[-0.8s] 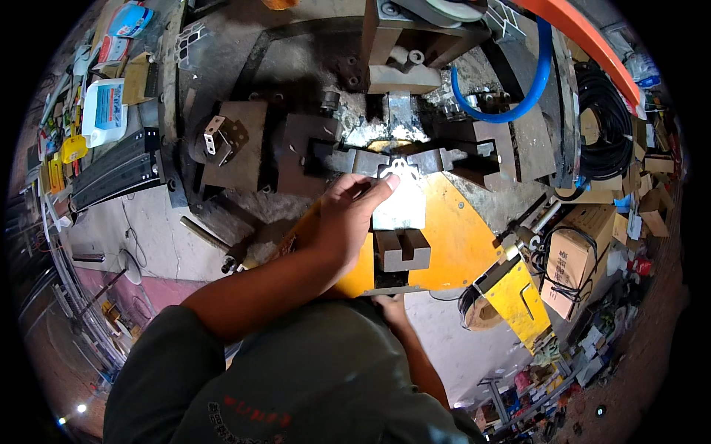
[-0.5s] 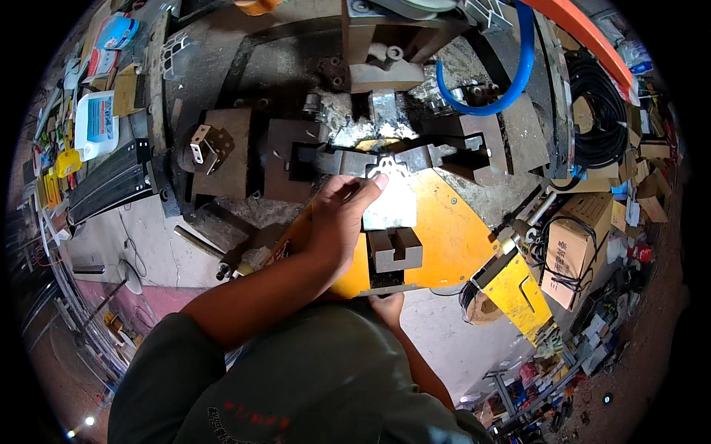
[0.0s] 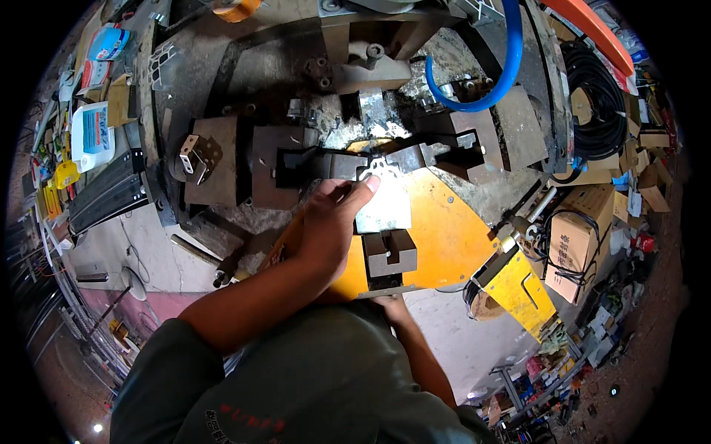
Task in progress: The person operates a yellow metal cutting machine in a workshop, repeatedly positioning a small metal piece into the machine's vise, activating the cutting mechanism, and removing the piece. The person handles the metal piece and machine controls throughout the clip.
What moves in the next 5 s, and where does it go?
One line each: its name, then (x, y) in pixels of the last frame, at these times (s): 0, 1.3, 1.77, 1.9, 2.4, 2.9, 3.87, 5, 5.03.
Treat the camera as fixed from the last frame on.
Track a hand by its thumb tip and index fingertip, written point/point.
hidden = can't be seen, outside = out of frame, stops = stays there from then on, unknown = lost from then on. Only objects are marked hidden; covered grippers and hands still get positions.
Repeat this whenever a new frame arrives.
left hand: (371, 182)/(365, 188) (371, 183)/(363, 192) (370, 182)/(363, 192) (369, 180)/(363, 192) (370, 181)/(363, 190) (371, 180)/(363, 185) (358, 169)/(370, 167) (257, 415)/(261, 394) (249, 417)/(253, 397)
right hand: (369, 296)/(369, 289) (368, 295)/(370, 283) (369, 288)/(372, 278) (369, 291)/(370, 283) (368, 297)/(367, 285) (366, 294)/(374, 279) (404, 189)/(414, 167) (279, 425)/(257, 431) (274, 427)/(250, 435)

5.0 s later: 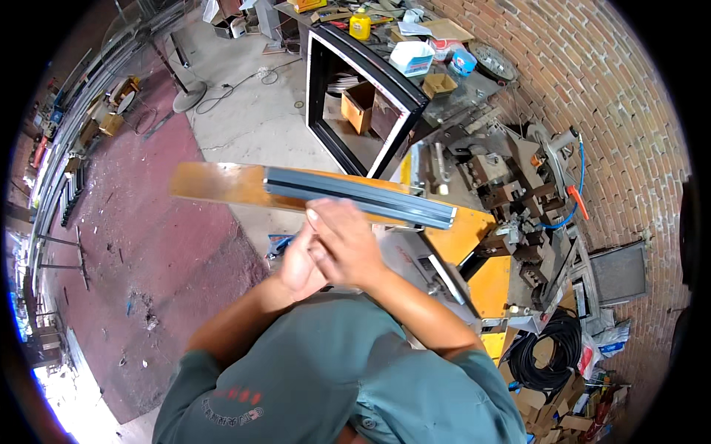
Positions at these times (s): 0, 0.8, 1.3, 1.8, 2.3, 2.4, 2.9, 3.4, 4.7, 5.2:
black aluminium window frame: (361, 103) (361, 103) (361, 103) (361, 103) (361, 103) (361, 103) (361, 103) (361, 103) (327, 72) (309, 52)
left hand: (306, 215)/(345, 215) (160, 285)/(158, 289) (162, 312)/(165, 315) (105, 204)/(107, 204) (159, 138)/(161, 139) (169, 127)/(171, 128) (256, 81)/(256, 83) (335, 58)/(333, 60) (302, 36)/(313, 34) (286, 29)/(298, 31)
right hand: (318, 248)/(314, 215) (166, 210)/(163, 203) (149, 161)/(148, 157) (155, 149)/(159, 143) (212, 116)/(221, 112) (221, 116)/(230, 112) (262, 113)/(271, 112) (326, 101)/(336, 102) (345, 67)/(358, 55) (319, 48)/(333, 38)

